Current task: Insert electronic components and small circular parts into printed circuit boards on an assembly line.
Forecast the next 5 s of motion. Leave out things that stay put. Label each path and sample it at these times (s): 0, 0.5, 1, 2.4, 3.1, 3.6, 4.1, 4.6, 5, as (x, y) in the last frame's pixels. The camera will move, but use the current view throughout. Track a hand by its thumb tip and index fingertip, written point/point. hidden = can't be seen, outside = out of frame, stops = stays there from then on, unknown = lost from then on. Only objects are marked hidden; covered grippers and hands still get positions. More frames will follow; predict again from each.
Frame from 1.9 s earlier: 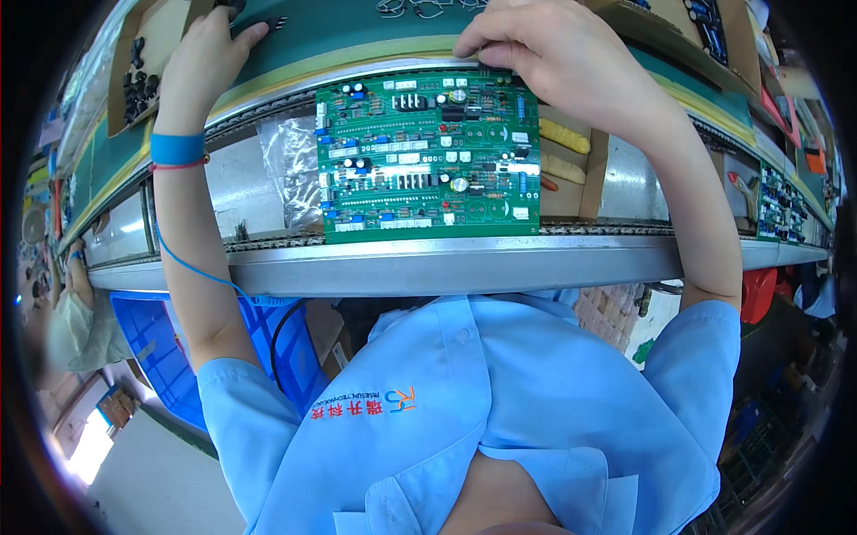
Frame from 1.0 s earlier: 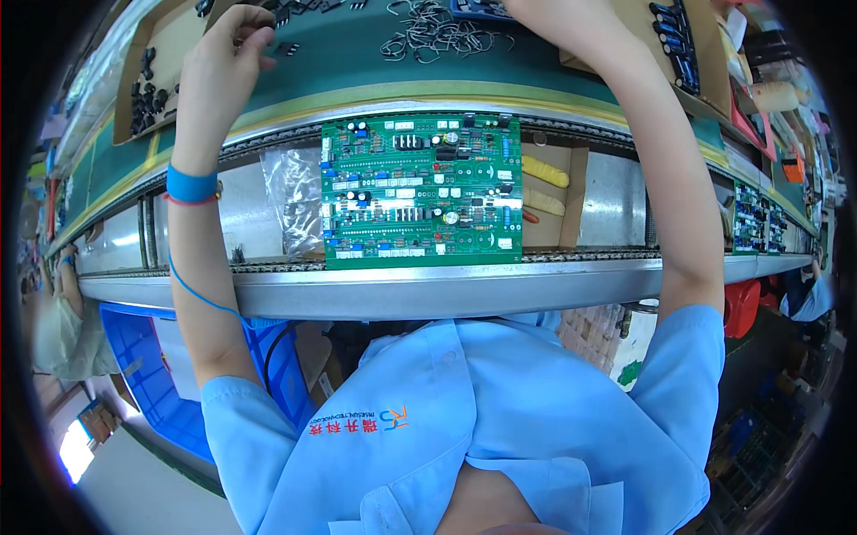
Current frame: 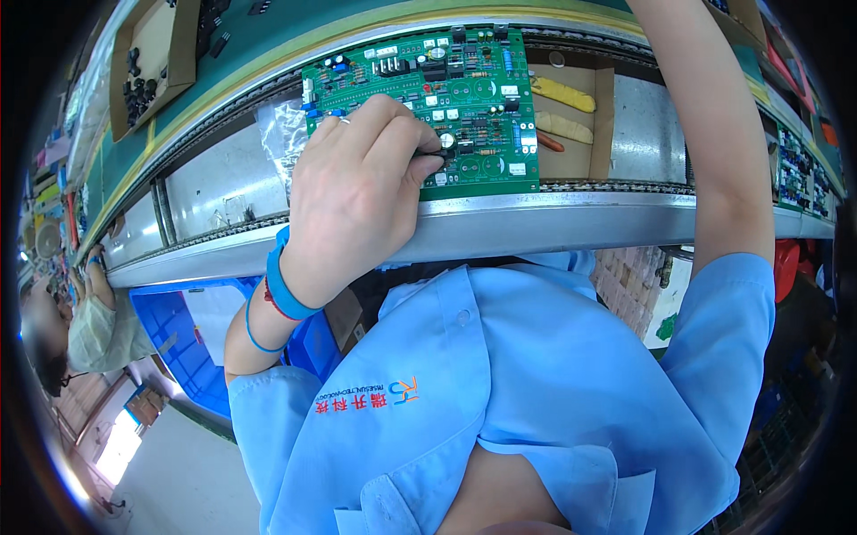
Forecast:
round black inductor: hidden hidden hidden hidden (173, 42) (210, 9) (457, 85) (441, 84) (443, 87)
large black electrolytic capacitor: hidden hidden hidden hidden hidden outside (630, 64) (615, 78) (603, 84)
black transistor: (442, 155) (436, 137) (436, 137) hidden hidden hidden hidden hidden hidden
left hand: (422, 159)/(422, 147) (236, 27)/(221, 9) (258, 8)/outside (171, 55)/(161, 56) (190, 38)/(188, 28) (194, 19)/outside (449, 105)/(454, 78) (427, 88)/(449, 69) (419, 82)/(453, 72)

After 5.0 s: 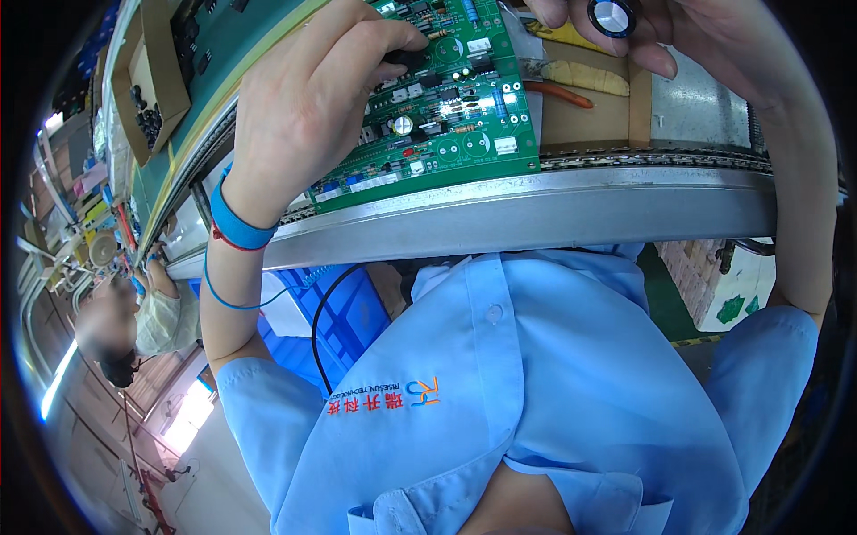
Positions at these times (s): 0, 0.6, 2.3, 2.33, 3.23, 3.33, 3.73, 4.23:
round black inductor: (408, 59) (418, 65) (396, 71) stops
round black inductor: hidden hidden (350, 46) (350, 49) (438, 146) (436, 143) (429, 147) (425, 146)
large black electrolytic capacitor: hidden hidden (428, 34) (428, 35) (415, 48) stops
left hand: (383, 59)/(413, 38) (382, 69)/(423, 45) (320, 80)/(335, 53) (323, 89)/(339, 60) (417, 167)/(425, 138) (418, 165)/(426, 136) (414, 163)/(421, 134) (413, 166)/(417, 138)
right hand: outside (515, 55)/(480, 49) (450, 44)/(450, 5) (447, 48)/(459, 10) (515, 45)/(498, 17) (520, 6)/(500, 11) (498, 2)/(489, 14) (508, 33)/(484, 14)

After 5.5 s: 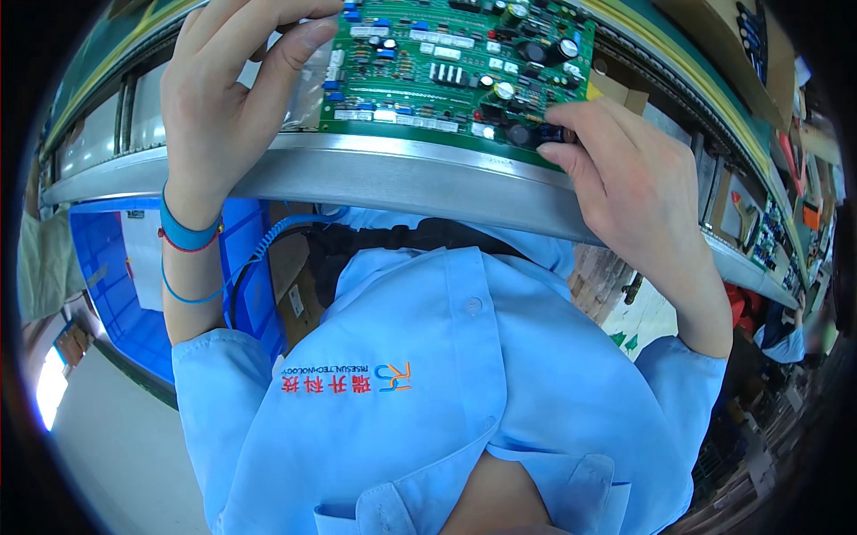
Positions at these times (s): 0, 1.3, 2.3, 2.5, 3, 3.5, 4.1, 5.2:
narrow green daughter board: hidden (150, 214) (68, 231) (97, 116) (456, 34) hidden hidden (440, 33)
small black capacitor: hidden hidden hidden hidden hidden (604, 3) (603, 63) hidden
left hand: (312, 35)/(324, 9) (150, 216)/(143, 208) (57, 232)/(52, 230) (85, 121)/(78, 96) (432, 21)/outside (437, 30)/(478, 8) (545, 67)/(547, 46) (159, 50)/(164, 33)
right hand: (551, 151)/(559, 124) outside outside outside outside outside (613, 21)/(598, 6) (598, 59)/(619, 90)

